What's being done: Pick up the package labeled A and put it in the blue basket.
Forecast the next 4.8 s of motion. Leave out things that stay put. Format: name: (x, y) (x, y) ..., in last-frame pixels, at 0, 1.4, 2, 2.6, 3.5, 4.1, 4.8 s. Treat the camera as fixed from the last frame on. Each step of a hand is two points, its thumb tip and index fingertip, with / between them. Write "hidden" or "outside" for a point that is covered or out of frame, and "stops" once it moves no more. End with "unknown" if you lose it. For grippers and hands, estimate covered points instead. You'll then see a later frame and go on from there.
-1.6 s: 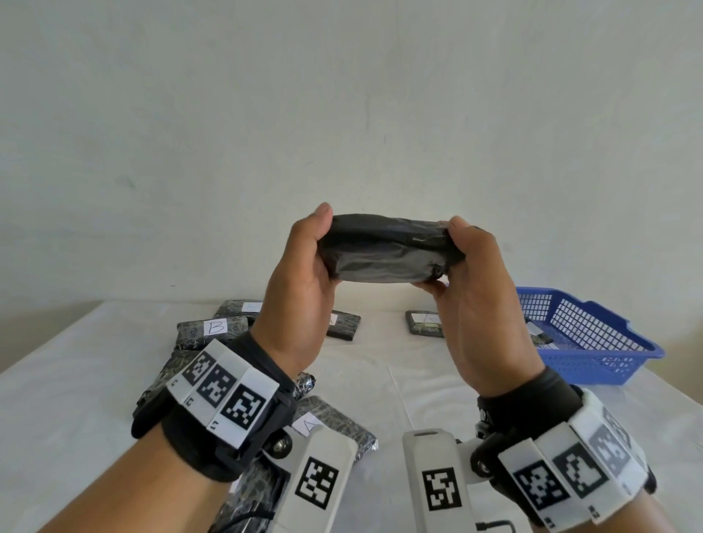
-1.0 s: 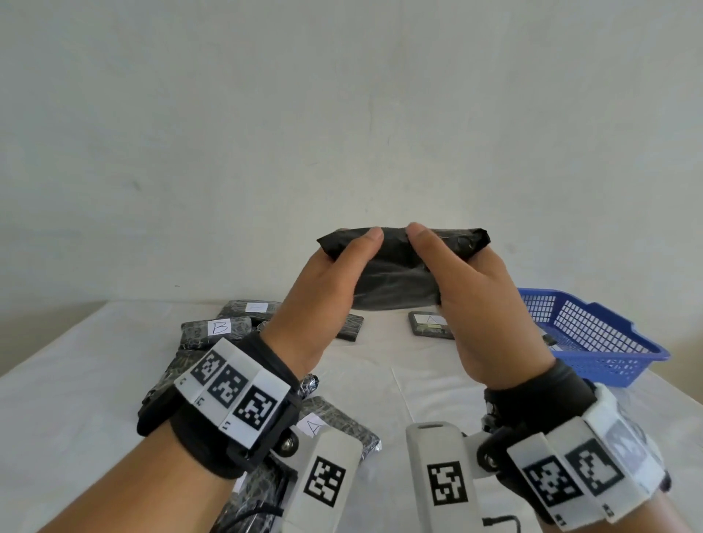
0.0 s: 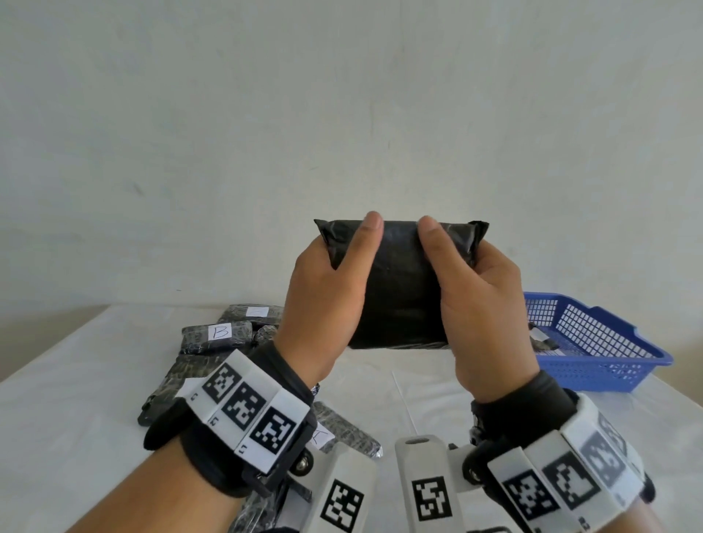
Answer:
smooth black package labeled A: (400, 284) (397, 263) (388, 262) (387, 248) (392, 249) (396, 270) (412, 269)
left hand: (379, 208)/(387, 249) (375, 235)/(375, 223) (362, 246)/(362, 219) (375, 256)/(369, 206) (365, 247)/(359, 199) (360, 266)/(385, 257) (400, 253)/(381, 264)
right hand: (426, 219)/(413, 252) (402, 229)/(448, 230) (448, 242)/(425, 235) (397, 247)/(423, 208) (436, 251)/(441, 210) (404, 287)/(421, 227) (427, 255)/(435, 275)

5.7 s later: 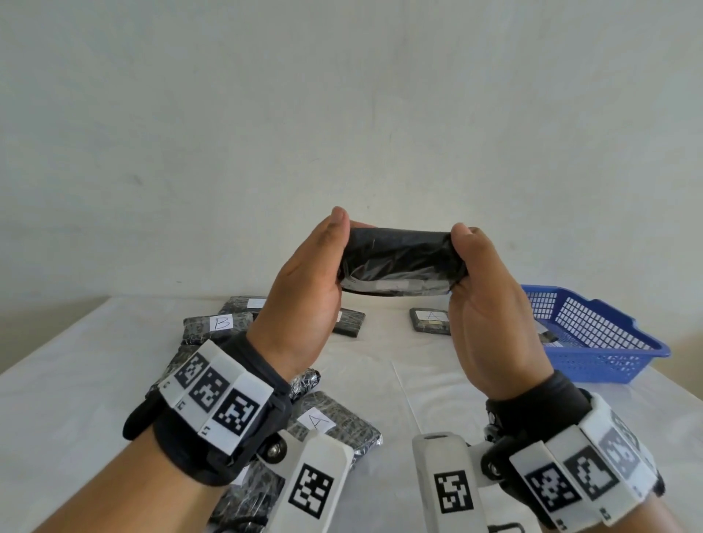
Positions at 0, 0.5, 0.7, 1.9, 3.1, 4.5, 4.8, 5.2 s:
smooth black package labeled A: (400, 260) (402, 266) (399, 269) (421, 251) (401, 280) (397, 263) (376, 279) (404, 331)
left hand: (342, 202)/(375, 217) (380, 230)/(384, 247) (366, 238)/(371, 253) (394, 228)/(415, 249) (379, 259)/(378, 241) (345, 221)/(377, 242) (335, 270)/(361, 285) (386, 302)/(395, 323)
right hand: (457, 222)/(434, 265) (419, 234)/(419, 248) (417, 257)/(423, 254) (447, 237)/(409, 242) (426, 261)/(416, 266) (411, 274)/(427, 264) (365, 359)/(375, 307) (370, 354)/(414, 315)

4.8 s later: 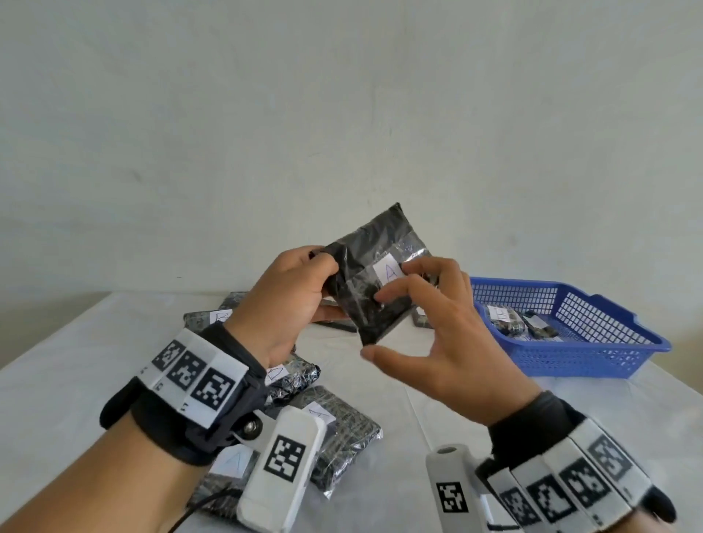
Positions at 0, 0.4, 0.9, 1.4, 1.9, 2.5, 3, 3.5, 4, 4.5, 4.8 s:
smooth black package labeled A: (376, 271) (404, 325) (421, 345) (422, 337) (417, 339) stops
shiny patterned package labeled A: (342, 324) (342, 324) (342, 324) (355, 305) (372, 276) (390, 256) (374, 274) stops
left hand: (335, 265)/(361, 280) (386, 297)/(395, 317) (355, 328)/(336, 333) (361, 323)/(333, 311) (360, 272)/(347, 283) (348, 225)/(371, 243) (364, 244)/(368, 252) (360, 240)/(368, 253) (334, 226)/(352, 252) (356, 235)/(361, 247) (347, 239)/(364, 256)
right hand: (364, 353)/(375, 301) (370, 348)/(414, 309) (404, 343)/(442, 333) (409, 344)/(431, 335) (386, 278)/(394, 281) (420, 231)/(403, 239) (382, 244)/(389, 251) (376, 247)/(388, 252) (417, 236)/(394, 253) (388, 243)/(389, 250) (391, 239)/(393, 251)

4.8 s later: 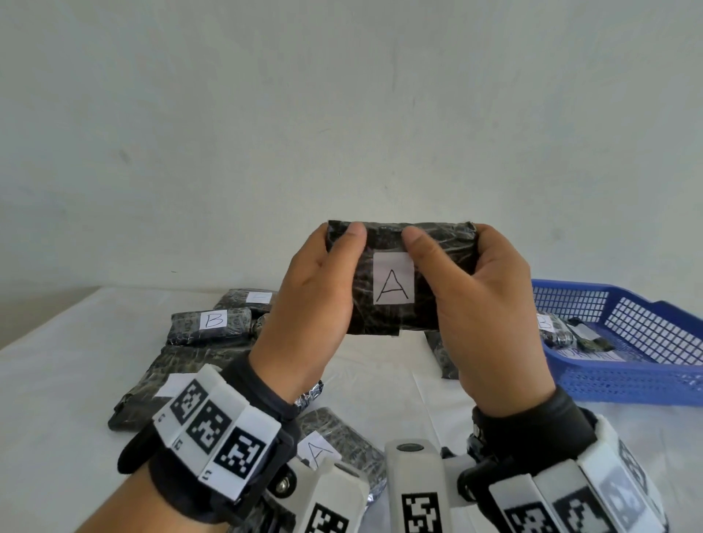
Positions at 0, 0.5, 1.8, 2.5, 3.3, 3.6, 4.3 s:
shiny patterned package labeled A: (401, 277) (390, 260) (398, 243) (405, 242) (398, 230) (402, 230) (399, 224)
left hand: (358, 226)/(380, 250) (337, 222)/(367, 241) (350, 233)/(336, 179) (367, 234)/(347, 180) (352, 227)/(337, 179) (366, 241)/(339, 176) (354, 237)/(334, 172)
right hand: (419, 227)/(421, 243) (445, 231)/(425, 231) (454, 224)/(457, 211) (412, 231)/(465, 209) (448, 233)/(461, 186) (437, 229)/(457, 189) (458, 243)/(464, 189)

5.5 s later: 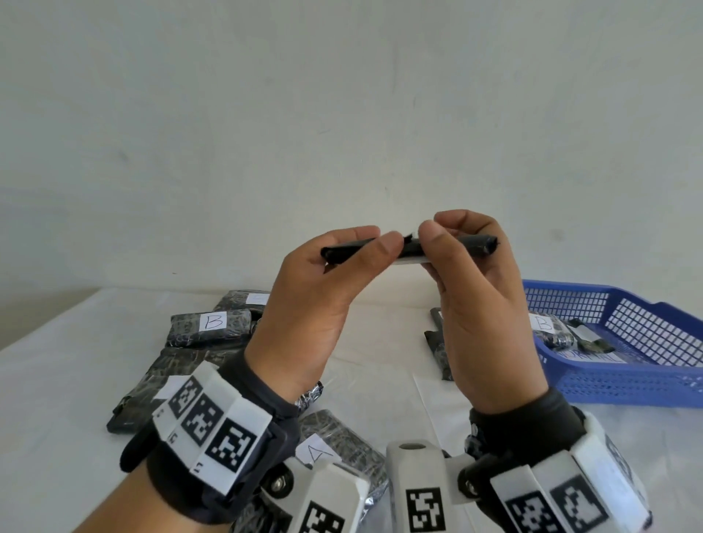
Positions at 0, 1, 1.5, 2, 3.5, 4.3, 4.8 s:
shiny patterned package labeled A: (409, 248) (400, 244) (404, 254) (389, 265) (405, 270) (399, 259) (405, 250)
left hand: (389, 238)/(385, 230) (341, 201)/(378, 224) (380, 228)/(405, 247) (339, 212)/(375, 241) (365, 238)/(384, 242) (359, 239)/(380, 228) (385, 250)/(390, 214)
right hand: (430, 230)/(431, 225) (478, 218)/(425, 236) (411, 226)/(421, 247) (448, 224)/(418, 252) (440, 232)/(427, 241) (456, 232)/(458, 228) (419, 233)/(460, 213)

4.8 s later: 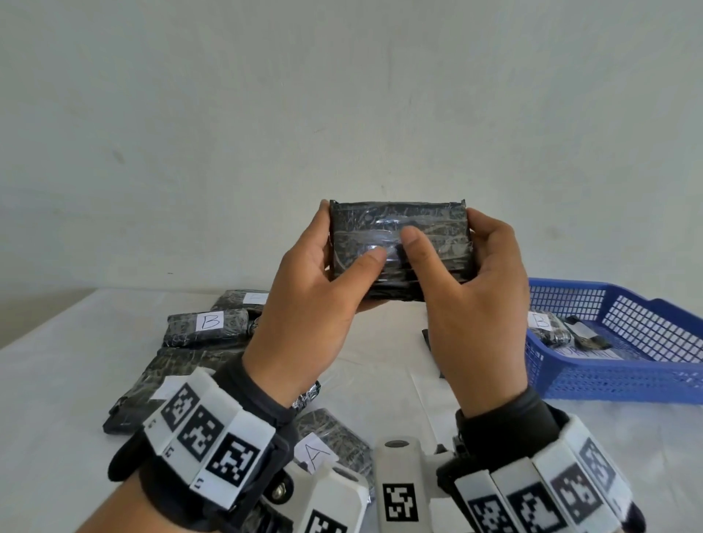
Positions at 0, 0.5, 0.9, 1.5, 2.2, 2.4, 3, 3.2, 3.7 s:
shiny patterned package labeled A: (400, 248) (393, 239) (385, 235) (398, 253) (403, 251) (404, 250) (397, 235) (391, 240) (386, 250)
left hand: (380, 249)/(384, 212) (357, 245)/(361, 192) (354, 243)/(369, 202) (362, 252)/(388, 253) (387, 230)/(401, 245) (391, 236)/(410, 244) (333, 208)/(367, 229) (365, 225)/(359, 222) (356, 220)/(381, 250)
right hand: (413, 231)/(455, 211) (444, 228)/(451, 203) (436, 239)/(460, 199) (432, 247)/(449, 190) (420, 227)/(420, 249) (412, 232)/(420, 245) (428, 239)/(432, 227) (409, 258)/(412, 238) (377, 247)/(394, 211)

